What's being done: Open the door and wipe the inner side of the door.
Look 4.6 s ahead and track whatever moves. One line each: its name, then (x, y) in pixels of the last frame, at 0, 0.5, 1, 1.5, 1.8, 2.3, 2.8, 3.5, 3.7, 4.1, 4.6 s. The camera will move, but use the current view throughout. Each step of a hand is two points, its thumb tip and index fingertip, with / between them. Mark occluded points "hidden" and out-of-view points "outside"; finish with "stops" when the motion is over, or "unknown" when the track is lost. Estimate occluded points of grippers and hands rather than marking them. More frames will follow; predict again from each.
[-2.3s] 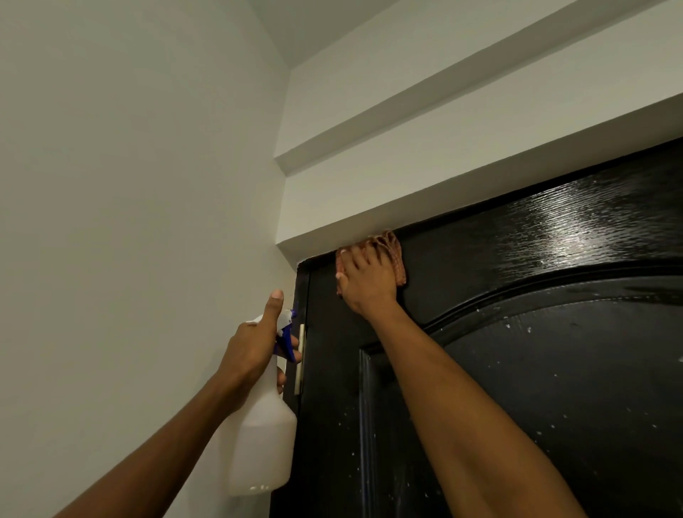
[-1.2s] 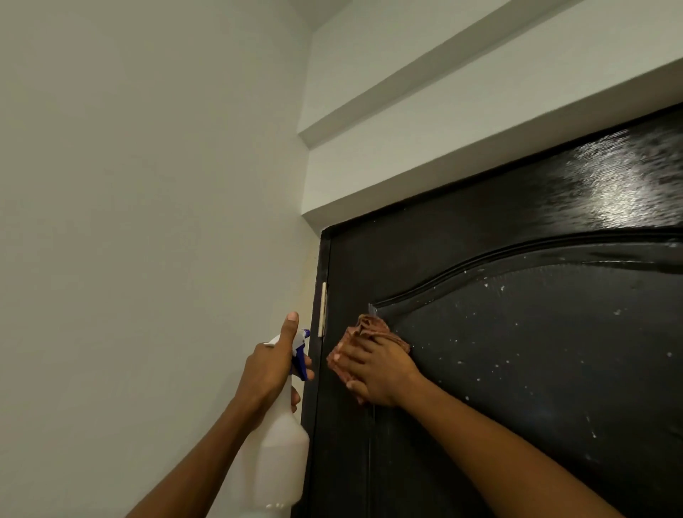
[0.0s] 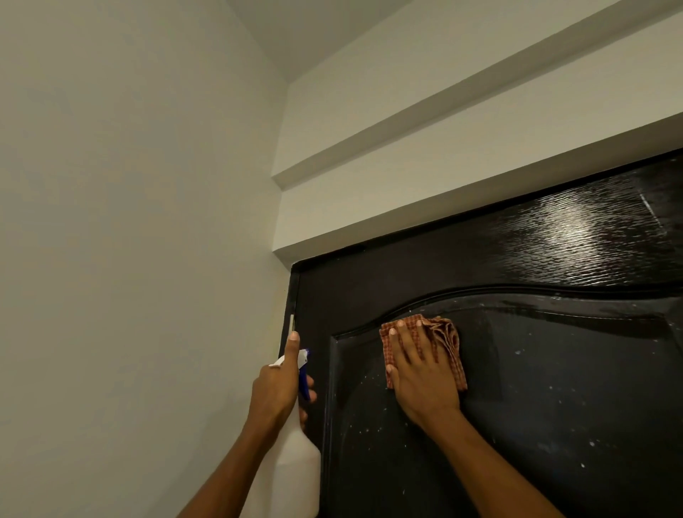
white spray bottle with blue trigger: (295, 446) (258, 435) (300, 440) (317, 432) (263, 442) (260, 484) (247, 492) (237, 500) outside (252, 494) (288, 472)
red checkered cloth: (424, 354) (349, 359) (412, 336) (466, 333) (356, 356) (355, 420) (351, 387) (376, 370) (355, 403) (382, 410) (420, 389)
left hand: (292, 338)/(308, 366) (260, 340)/(283, 369) (307, 340)/(325, 371) (313, 338)/(332, 368) (272, 346)/(289, 375) (272, 376)/(290, 410) (261, 382)/(279, 415) (255, 388)/(273, 426) (246, 407)/(265, 445) (272, 386)/(289, 427) (303, 368)/(321, 407)
right hand: (392, 365)/(401, 333) (324, 372)/(326, 339) (383, 346)/(393, 324) (415, 334)/(432, 313) (329, 368)/(331, 338) (334, 438)/(326, 409) (325, 402)/(327, 368) (349, 381)/(353, 350) (324, 430)/(328, 396) (374, 417)/(365, 387) (400, 408)/(392, 373)

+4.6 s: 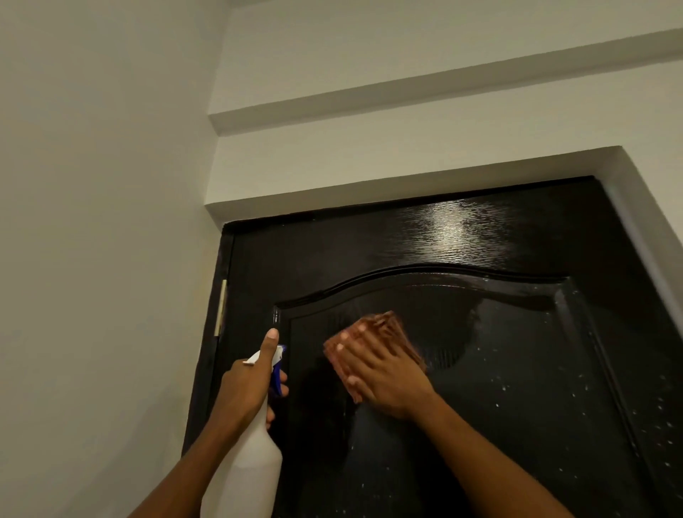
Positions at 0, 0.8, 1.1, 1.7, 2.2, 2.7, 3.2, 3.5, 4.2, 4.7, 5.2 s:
white spray bottle with blue trigger: (252, 443) (334, 411) (399, 421) (501, 423) (530, 428) (536, 425) (523, 449) (481, 468) (400, 502) outside outside
red checkered cloth: (372, 355) (412, 297) (556, 310) (616, 307) (646, 378) (610, 305) (617, 427) (580, 392) (562, 360) (403, 407) (425, 495)
left hand: (272, 334)/(282, 374) (344, 306)/(357, 347) (410, 316)/(425, 356) (501, 315)/(516, 353) (525, 318)/(539, 356) (516, 326)/(538, 365) (503, 333)/(522, 383) (460, 357)/(476, 408) (383, 390)/(397, 433) (309, 418)/(326, 460) (318, 458)/(334, 501)
right hand: (353, 373)/(346, 341) (391, 306)/(387, 278) (532, 315)/(535, 288) (584, 316)/(606, 285) (601, 378)/(630, 346) (577, 311)/(592, 278) (579, 427)/(583, 399) (532, 381)/(555, 349) (529, 362)/(546, 327) (367, 427)/(374, 381) outside/(390, 480)

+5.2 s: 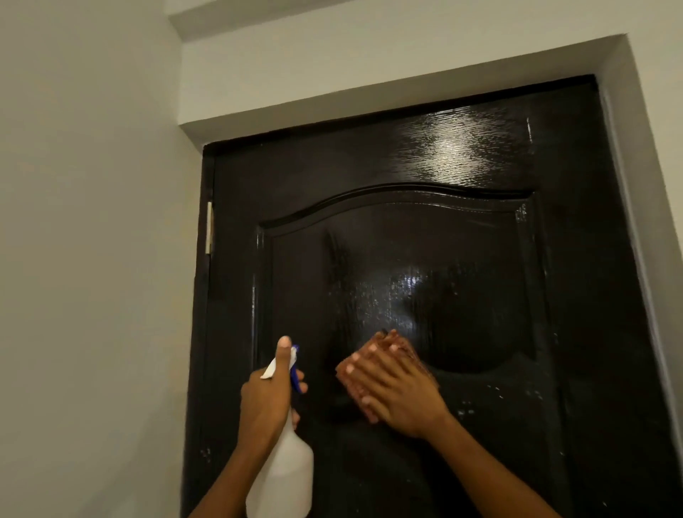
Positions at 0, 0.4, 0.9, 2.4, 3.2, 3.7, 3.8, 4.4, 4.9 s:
white spray bottle with blue trigger: (285, 442) (374, 447) (432, 445) (321, 502) (265, 507) outside outside outside outside
red checkered cloth: (382, 374) (549, 343) (570, 348) (542, 439) (470, 415) (446, 469) (386, 460) (302, 433) (278, 352)
left hand: (284, 343)/(299, 374) (372, 346)/(390, 383) (434, 337)/(450, 377) (321, 391)/(337, 422) (275, 402)/(292, 435) (290, 432)/(308, 465) (275, 445)/(293, 476) (196, 421)/(214, 449) (157, 419)/(173, 459)
right hand: (366, 398)/(355, 364) (518, 348)/(542, 317) (537, 345)/(565, 310) (503, 426)/(535, 401) (438, 422)/(458, 384) (401, 471)/(420, 432) (361, 486)/(358, 439) (280, 460)/(269, 422) (255, 370)/(254, 338)

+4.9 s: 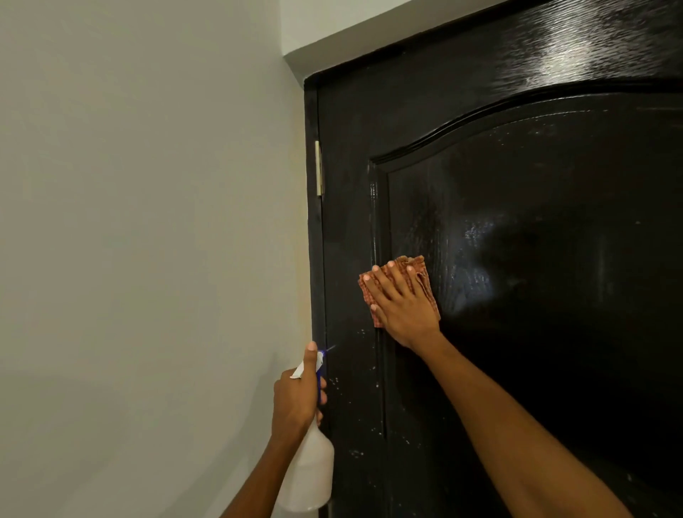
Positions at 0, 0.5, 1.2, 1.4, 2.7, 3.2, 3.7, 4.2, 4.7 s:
white spray bottle with blue trigger: (311, 438) (300, 434) (291, 468) (292, 492) outside outside outside outside outside
red checkered cloth: (399, 292) (381, 375) (358, 390) (383, 478) (412, 410) (356, 392) (357, 488) (362, 493) outside
left hand: (306, 346)/(322, 381) (291, 350)/(311, 377) (287, 379)/(307, 409) (291, 396)/(311, 426) (320, 415)/(338, 444) (300, 458)/(321, 492) (294, 464)/(310, 504) (304, 483)/(320, 509) (299, 513)/outside
right hand: (377, 308)/(373, 277) (368, 406)/(345, 373) (350, 429)/(330, 391) (400, 514)/(351, 481) (399, 427)/(382, 391) (336, 404)/(335, 369) outside/(329, 484) outside/(341, 481) outside

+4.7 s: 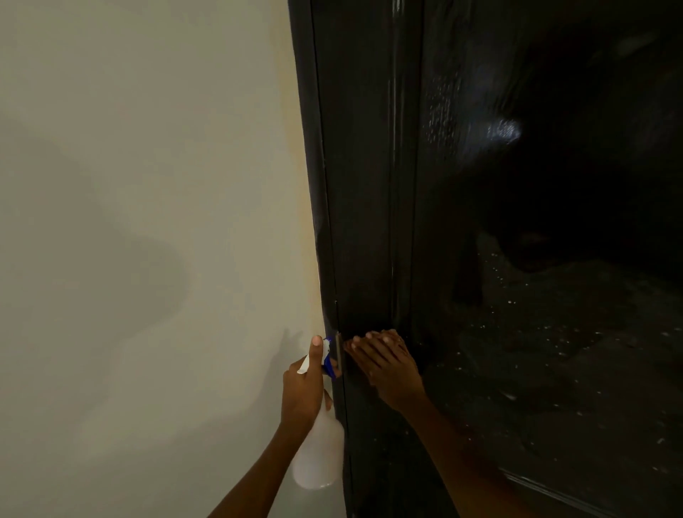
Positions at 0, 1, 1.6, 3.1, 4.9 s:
white spray bottle with blue trigger: (320, 422) (373, 354) (456, 377) outside hidden
red checkered cloth: (379, 356) (500, 273) outside outside hidden
left hand: (312, 342)/(331, 371) (368, 271)/(388, 298) (462, 299)/(472, 321) outside unknown
right hand: (379, 382)/(356, 345) (464, 288)/(487, 247) outside outside unknown

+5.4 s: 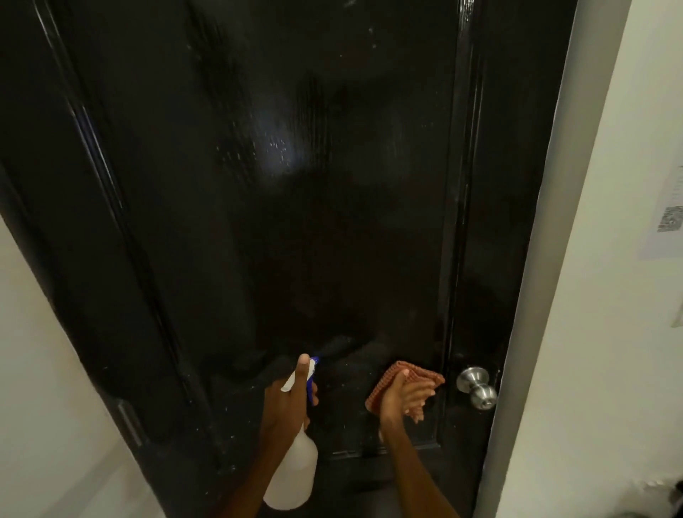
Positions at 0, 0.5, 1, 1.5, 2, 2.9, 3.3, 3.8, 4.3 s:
white spray bottle with blue trigger: hidden (263, 452) (224, 470) (201, 485) (214, 486) (141, 511) (168, 495) (233, 503) outside
red checkered cloth: hidden (374, 386) (351, 382) (312, 371) (321, 368) (264, 411) (317, 393) (316, 405) (322, 418)

